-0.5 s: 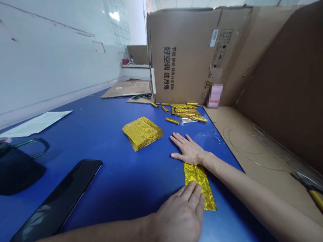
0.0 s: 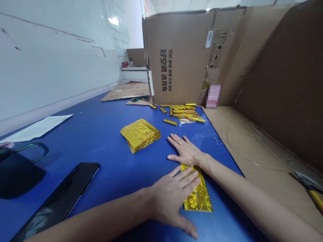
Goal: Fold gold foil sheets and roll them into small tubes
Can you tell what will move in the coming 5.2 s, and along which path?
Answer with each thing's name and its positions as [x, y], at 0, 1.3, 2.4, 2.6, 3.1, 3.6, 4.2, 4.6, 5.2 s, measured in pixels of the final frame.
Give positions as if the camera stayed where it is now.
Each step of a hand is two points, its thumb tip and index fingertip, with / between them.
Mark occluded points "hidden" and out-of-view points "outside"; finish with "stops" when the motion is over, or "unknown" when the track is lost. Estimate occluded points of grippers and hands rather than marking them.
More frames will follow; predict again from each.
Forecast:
left hand: [200, 237]/[202, 180] outside/[216, 208] outside/[215, 207] outside/[205, 181] outside/[207, 188] outside/[220, 201] outside/[218, 203] outside/[212, 184] outside/[208, 193]

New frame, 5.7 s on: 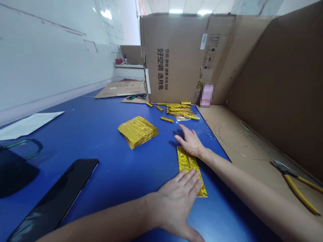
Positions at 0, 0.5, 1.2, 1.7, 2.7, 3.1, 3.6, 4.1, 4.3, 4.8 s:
left hand: outside/[204, 180] [209, 238]/[202, 181] [201, 219]/[196, 167] outside/[205, 193] outside/[205, 196] [192, 188]/[191, 169] [200, 199]/[196, 172] [200, 203]/[195, 173] [200, 204]/[195, 173] [199, 207]/[195, 174]
right hand: [175, 138]/[178, 126] [167, 142]/[170, 130] [167, 142]/[169, 130] [167, 143]/[170, 130] [170, 146]/[172, 133] unknown

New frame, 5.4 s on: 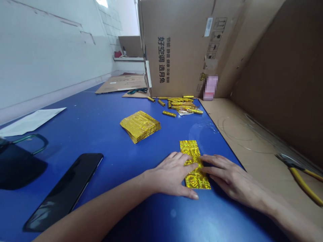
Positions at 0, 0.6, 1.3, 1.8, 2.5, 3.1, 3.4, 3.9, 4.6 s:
gold foil sheet: [194, 163] [195, 163] [192, 158] [192, 156] [192, 157] stops
left hand: [200, 201]/[199, 166] [199, 200]/[199, 165] [198, 195]/[199, 165] [193, 175]/[191, 166] [193, 176]/[192, 167] [192, 176]/[194, 168] [193, 174]/[191, 167] [192, 171]/[193, 166] [192, 168]/[195, 163]
right hand: [212, 176]/[198, 173] [213, 192]/[201, 174] [211, 177]/[201, 177] [207, 170]/[206, 178] [205, 166]/[205, 172] [204, 165]/[205, 170] stops

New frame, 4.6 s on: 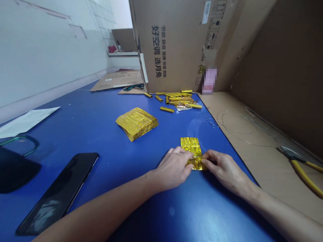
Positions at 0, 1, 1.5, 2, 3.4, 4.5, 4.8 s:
left hand: [191, 165]/[193, 159] [187, 165]/[197, 149] [186, 167]/[197, 147] [192, 171]/[199, 161] [193, 168]/[197, 164] [185, 173]/[194, 165] [189, 192]/[194, 163]
right hand: [204, 160]/[204, 165] [203, 160]/[204, 164] [204, 160]/[205, 158] [203, 160]/[198, 162] [202, 160]/[198, 164] [202, 162]/[197, 166] [203, 162]/[198, 167]

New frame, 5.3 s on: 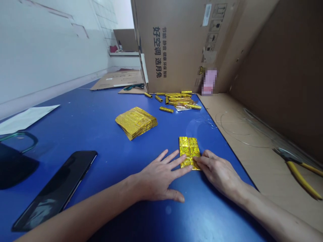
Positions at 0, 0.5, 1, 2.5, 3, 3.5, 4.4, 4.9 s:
gold foil sheet: [190, 153] [190, 154] [190, 153] [191, 152] [190, 152] [190, 153] [196, 163] [196, 164]
right hand: [199, 162]/[195, 165] [197, 165]/[193, 162] [200, 172]/[193, 165] [196, 192]/[191, 169] [196, 191]/[191, 168] [195, 190]/[189, 169] [191, 237]/[180, 188] [187, 231]/[178, 195]

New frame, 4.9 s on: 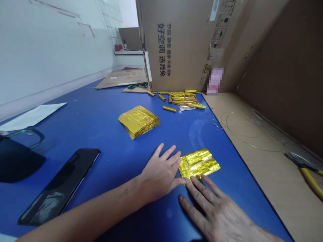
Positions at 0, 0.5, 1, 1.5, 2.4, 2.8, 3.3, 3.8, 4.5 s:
gold foil sheet: [199, 166] [199, 166] [200, 165] [200, 165] [196, 171] [195, 171] stops
right hand: [188, 237]/[179, 198] [192, 219]/[184, 188] [191, 222]/[184, 189] [195, 216]/[185, 192] [196, 205]/[190, 175] [196, 204]/[190, 176] [195, 203]/[191, 177] [192, 205]/[185, 164] [191, 197]/[185, 166]

